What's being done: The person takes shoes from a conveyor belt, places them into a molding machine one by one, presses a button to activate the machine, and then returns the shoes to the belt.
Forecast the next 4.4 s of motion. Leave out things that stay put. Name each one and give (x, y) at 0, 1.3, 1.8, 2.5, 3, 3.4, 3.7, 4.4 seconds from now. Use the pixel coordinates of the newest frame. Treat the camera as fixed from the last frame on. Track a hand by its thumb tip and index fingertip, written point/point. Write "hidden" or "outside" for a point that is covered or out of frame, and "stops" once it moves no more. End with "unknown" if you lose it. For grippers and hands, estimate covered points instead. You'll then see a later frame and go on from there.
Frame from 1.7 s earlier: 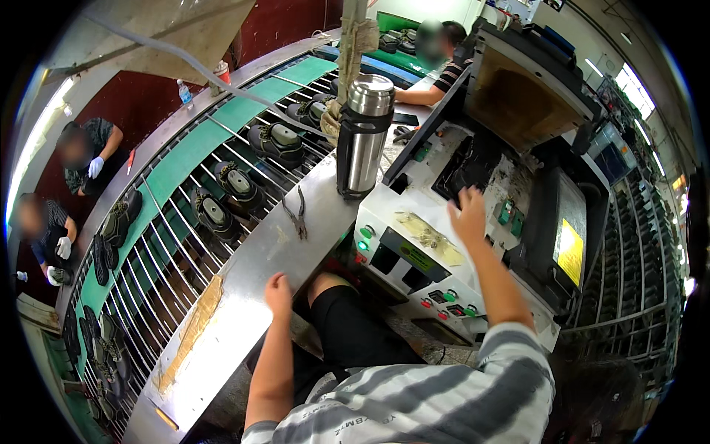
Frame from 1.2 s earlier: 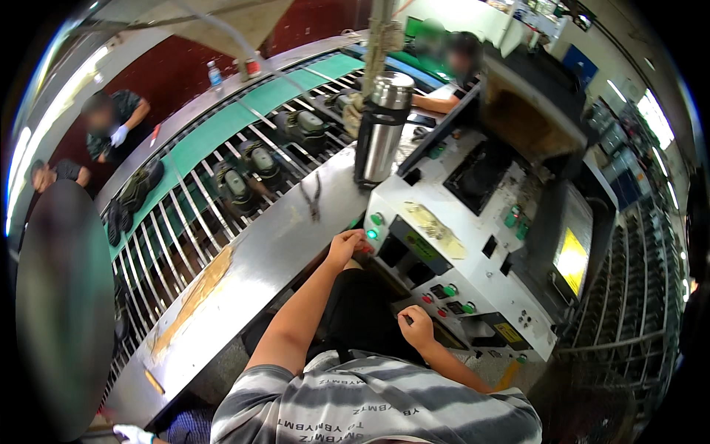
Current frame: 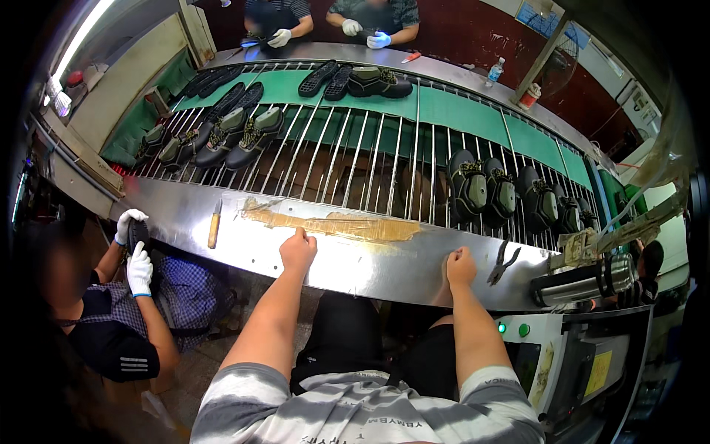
left hand: (309, 238)/(305, 239) (304, 239)/(300, 242) (302, 248)/(299, 249) (356, 102)/(343, 95) (375, 82)/(350, 68) (383, 94)/(364, 75) (371, 83)/(348, 68) (384, 93)/(373, 88)
right hand: (456, 255)/(459, 253) (413, 228)/(417, 221) (381, 217)/(388, 220) (384, 222)/(388, 225) (378, 222)/(383, 225) (378, 221)/(384, 223) (374, 216)/(380, 220) (375, 214)/(379, 218)

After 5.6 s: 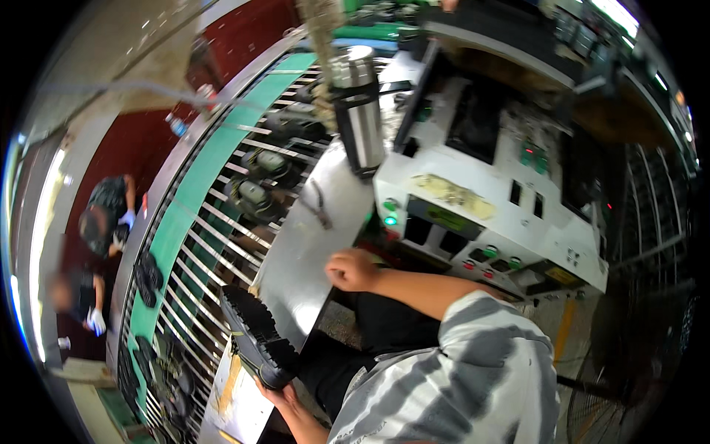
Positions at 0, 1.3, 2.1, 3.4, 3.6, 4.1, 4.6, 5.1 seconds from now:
black and olive safety shoe: (259, 335) (304, 264) (306, 265) (355, 291) (474, 257) (604, 162) (594, 174) (590, 181)
black and olive safety shoe: (579, 172) (583, 185) (221, 261) (226, 246) stops
left hand: (253, 375)/(258, 359) (371, 303)/(377, 285) (226, 264)/(213, 267) (278, 330)/(279, 328) (276, 330)/(277, 327) (270, 331)/(271, 329) (326, 292)/(329, 289) (508, 282)/(508, 277)
right hand: (331, 271)/(332, 271) (554, 198)/(579, 194) (320, 269)/(321, 242) (392, 293)/(371, 273) (504, 286)/(489, 247) (599, 170)/(614, 158) (581, 176)/(596, 170) (577, 294)/(578, 296)

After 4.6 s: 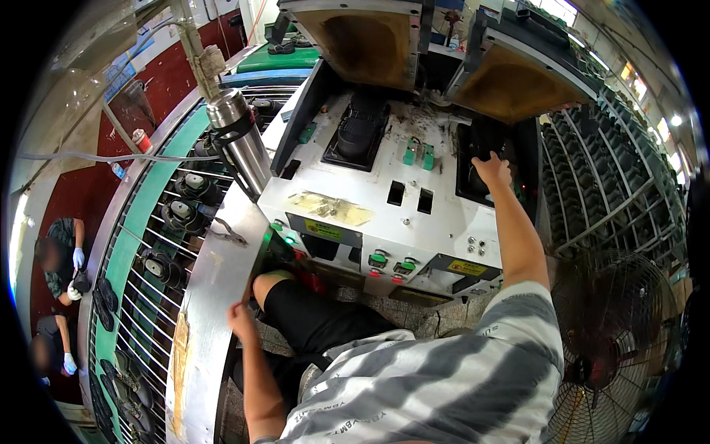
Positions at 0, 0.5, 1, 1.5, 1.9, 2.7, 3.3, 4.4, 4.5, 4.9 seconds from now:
black and olive safety shoe: (359, 125) (359, 125) (359, 125) (357, 130) (374, 131) (170, 376) (135, 323) (162, 260) stops
black and olive safety shoe: hidden hidden hidden hidden hidden outside outside (151, 380) (145, 376) (175, 366)
left hand: (239, 305)/(242, 303) (409, 277)/(410, 273) (211, 318)/(212, 318) (204, 355)/(208, 357) (210, 351)/(210, 350) (187, 398)/(184, 388) (141, 340)/(138, 336) (167, 350)/(153, 345) (151, 356)/(135, 354) (180, 387)/(143, 388)
right hand: (475, 160)/(495, 151) (499, 278)/(501, 280) (326, 176)/(334, 154) (347, 111)/(379, 104) (356, 149)/(394, 143) (262, 290)/(255, 269) (262, 285)/(256, 273) (259, 292)/(253, 278) (253, 298)/(246, 285) (193, 391)/(172, 355)

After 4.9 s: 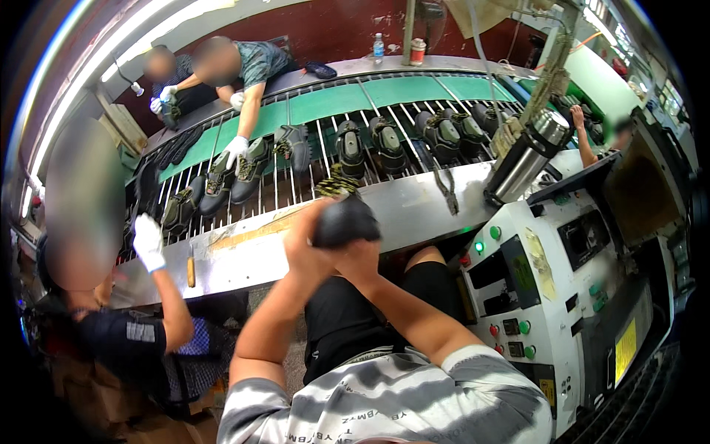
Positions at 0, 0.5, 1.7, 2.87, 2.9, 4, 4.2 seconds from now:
black and olive safety shoe: hidden hidden hidden (624, 329) (627, 327) (292, 224) (289, 236)
black and olive safety shoe: (345, 216) (556, 260) (590, 230) hidden hidden hidden hidden
left hand: (362, 241)/(329, 200) (469, 290)/(479, 270) (364, 224)/(366, 226) (346, 243)/(349, 242) (347, 244)/(350, 243) (286, 246)/(282, 232) (284, 253)/(268, 231)
right hand: (326, 245)/(356, 209) (502, 242)/(518, 242) (582, 245)/(597, 247) (620, 330)/(631, 349) (621, 330)/(632, 350) (373, 269)/(375, 247) (405, 263)/(409, 254)

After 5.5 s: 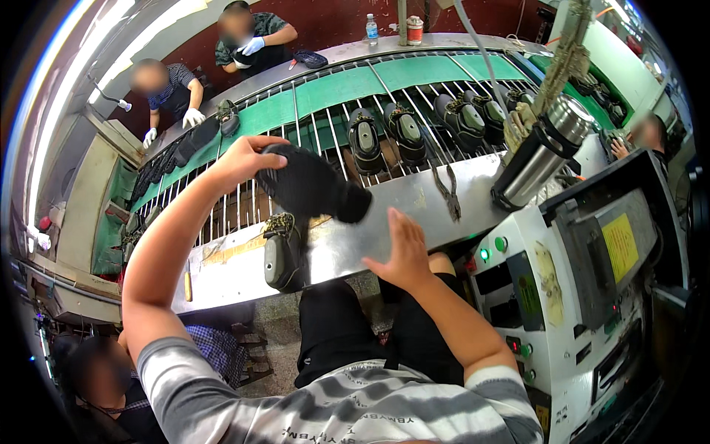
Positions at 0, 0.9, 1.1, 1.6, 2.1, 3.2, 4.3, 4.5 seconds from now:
black and olive safety shoe: (285, 251) (285, 251) (285, 251) (285, 251) (285, 251) (277, 248) (283, 171) (282, 178)
black and olive safety shoe: (311, 185) (614, 386) (637, 371) (626, 353) (628, 358) hidden hidden hidden
left hand: (282, 161)/(289, 146) (366, 279)/(365, 284) (370, 286)/(370, 289) (372, 288)/(374, 290) (518, 381)/(512, 378) (288, 282)/(260, 263) (296, 187)/(272, 183) (298, 205)/(274, 195)
right hand: (369, 258)/(393, 209) (608, 401)/(635, 389) (640, 368)/(657, 370) (631, 343)/(641, 348) outside (420, 287)/(428, 290) (439, 293)/(443, 298) (435, 298)/(437, 294)

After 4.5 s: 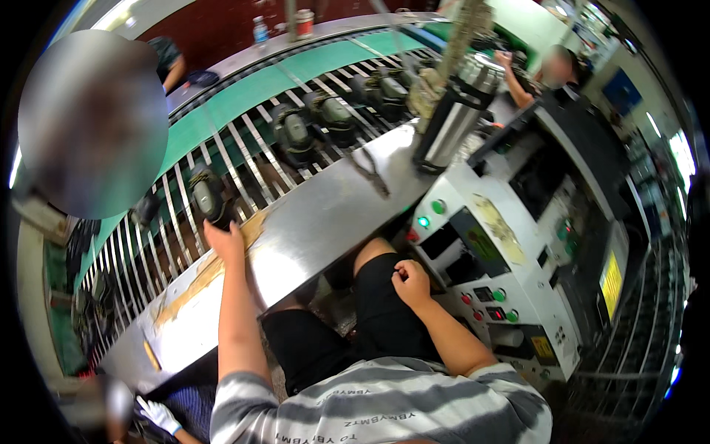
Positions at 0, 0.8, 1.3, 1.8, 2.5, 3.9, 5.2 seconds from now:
black and olive safety shoe: (540, 181) (542, 174) (569, 165) (437, 195) (242, 159) (244, 165) (244, 165)
black and olive safety shoe: (145, 209) (145, 209) (145, 209) (145, 209) (145, 209) (139, 193) (513, 242)
left hand: (233, 222)/(207, 218) (259, 267)/(252, 265) (260, 266)/(254, 264) (331, 244)/(351, 223) (238, 152)/(228, 153) (147, 202)/(134, 198) (338, 303)/(340, 303)
right hand: (397, 273)/(398, 269) (531, 154)/(556, 160) (539, 179)/(573, 188) (449, 217)/(446, 193) (343, 269)/(342, 264) (263, 248)/(275, 242) (532, 245)/(515, 224)

